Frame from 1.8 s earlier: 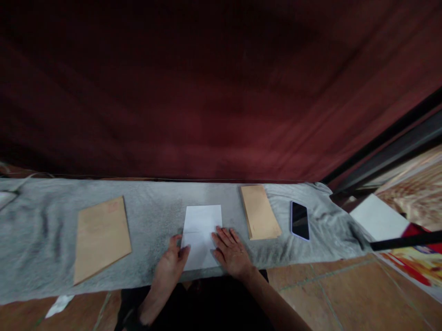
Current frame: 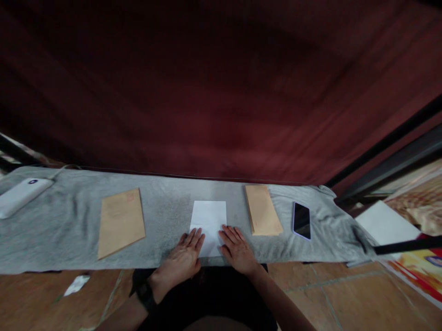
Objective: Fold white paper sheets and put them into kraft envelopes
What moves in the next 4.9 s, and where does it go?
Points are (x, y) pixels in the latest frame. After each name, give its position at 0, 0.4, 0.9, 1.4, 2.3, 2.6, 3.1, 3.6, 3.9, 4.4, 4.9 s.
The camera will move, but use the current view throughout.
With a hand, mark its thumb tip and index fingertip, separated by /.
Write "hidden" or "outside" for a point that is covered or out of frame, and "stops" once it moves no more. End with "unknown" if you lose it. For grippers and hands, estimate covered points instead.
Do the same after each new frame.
white paper sheet: (209, 230) (209, 230) (208, 223) (209, 226) (210, 232) (210, 234) (210, 233) (210, 230) (211, 224) (210, 218) (211, 216)
left hand: (194, 260)/(204, 237) (189, 256)/(205, 238) (192, 246)/(201, 238) (194, 249)/(202, 241) (184, 241)/(201, 233) (213, 230)/(221, 220) (190, 232)/(201, 221) (188, 239)/(202, 231) (189, 239)/(200, 231) (195, 234)/(199, 230) (198, 223)/(197, 227)
right hand: (222, 248)/(218, 233) (221, 261)/(219, 238) (222, 258)/(220, 239) (228, 245)/(218, 236) (232, 245)/(219, 235) (232, 246)/(218, 234) (230, 245)/(219, 234) (232, 243)/(220, 233) (229, 237)/(220, 229) (227, 231)/(222, 228) (227, 222)/(227, 216)

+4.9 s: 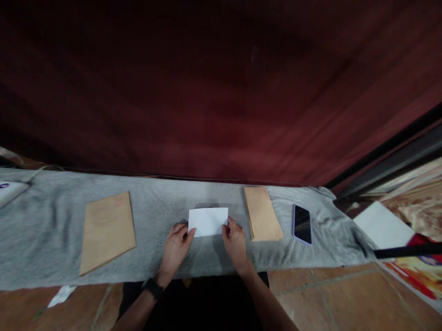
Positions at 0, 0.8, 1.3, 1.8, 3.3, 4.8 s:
white paper sheet: (208, 222) (207, 240) (208, 224) stops
left hand: (195, 230)/(193, 234) (187, 246)/(197, 245) (193, 233)/(194, 235) (195, 229)/(191, 236) (211, 229)/(211, 214) (201, 230)/(197, 215)
right hand: (226, 228)/(226, 221) (228, 243)/(220, 241) (226, 231)/(224, 233) (227, 227)/(225, 228) (213, 232)/(215, 216) (221, 228)/(222, 214)

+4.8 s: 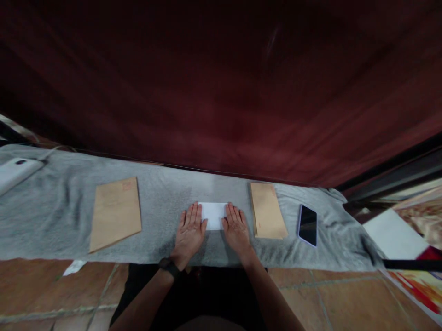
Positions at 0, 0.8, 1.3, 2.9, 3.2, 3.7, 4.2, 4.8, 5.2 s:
white paper sheet: (213, 216) (213, 215) (214, 215) (216, 222) (212, 214) (206, 219) (206, 222) stops
left hand: (205, 222)/(201, 206) (213, 223)/(209, 208) (214, 223)/(206, 205) (213, 229)/(210, 223) (202, 220)/(201, 216) (192, 226)/(195, 220) (189, 228)/(189, 221) (192, 229)/(192, 215) (204, 257)/(205, 238)
right hand: (225, 221)/(226, 207) (225, 220)/(227, 206) (227, 220)/(230, 208) (224, 243)/(213, 238) (230, 238)/(222, 227) (219, 227)/(212, 217) (211, 224)/(209, 211) (206, 231)/(204, 217) (199, 238)/(191, 226)

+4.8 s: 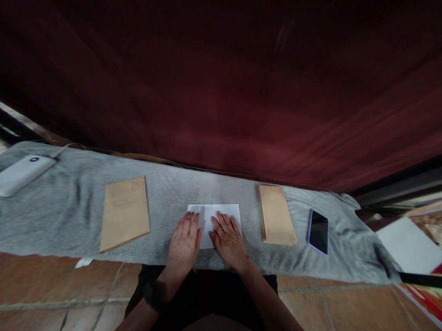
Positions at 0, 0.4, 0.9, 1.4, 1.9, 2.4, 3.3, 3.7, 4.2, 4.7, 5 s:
left hand: (200, 232)/(200, 217) (212, 261)/(212, 241) (213, 264)/(217, 241) (212, 261)/(216, 240) (198, 241)/(197, 222) (213, 229)/(208, 211) (215, 249)/(217, 229) (211, 248)/(217, 230) (215, 257)/(222, 239) (214, 258)/(221, 239) (214, 257)/(218, 235)
right hand: (213, 234)/(212, 220) (206, 241)/(199, 228) (204, 224)/(199, 210) (218, 245)/(217, 226) (224, 242)/(227, 223) (224, 241)/(228, 223) (224, 240)/(225, 224) (216, 247)/(219, 228) (227, 248)/(233, 229) (216, 251)/(219, 231) (221, 249)/(224, 230)

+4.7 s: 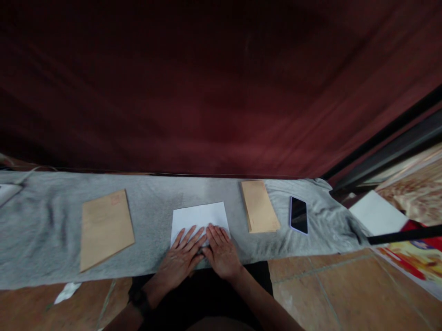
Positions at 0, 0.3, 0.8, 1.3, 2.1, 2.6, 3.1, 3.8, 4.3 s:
left hand: (202, 256)/(208, 237) (202, 255)/(203, 233) (200, 264)/(195, 242) (202, 253)/(201, 232) (200, 236)/(200, 220) (193, 233)/(190, 218) (196, 227)/(196, 211) (198, 225)/(201, 211) (198, 225)/(201, 211)
right hand: (203, 249)/(205, 230) (208, 246)/(209, 227) (210, 251)/(210, 233) (211, 243)/(209, 229) (207, 230)/(204, 220) (216, 224)/(216, 214) (205, 221)/(205, 209) (205, 226)/(208, 212) (207, 235)/(208, 220)

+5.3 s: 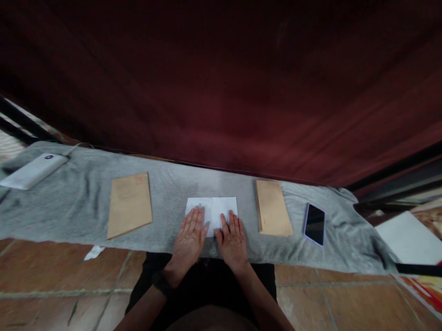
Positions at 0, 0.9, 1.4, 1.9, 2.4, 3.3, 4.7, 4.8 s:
white paper sheet: (211, 217) (210, 218) (217, 210) (223, 215) (212, 219) stops
left hand: (204, 229)/(202, 212) (189, 229)/(182, 218) (201, 225)/(201, 218) (206, 227)/(200, 216) (190, 220)/(188, 201) (203, 230)/(200, 213) (196, 216)/(191, 201) (199, 220)/(195, 203)
right hand: (219, 231)/(222, 217) (219, 231)/(222, 216) (212, 233)/(213, 214) (241, 220)/(236, 209) (228, 230)/(225, 216) (224, 229)/(228, 214) (231, 214)/(235, 202) (230, 218)/(234, 205)

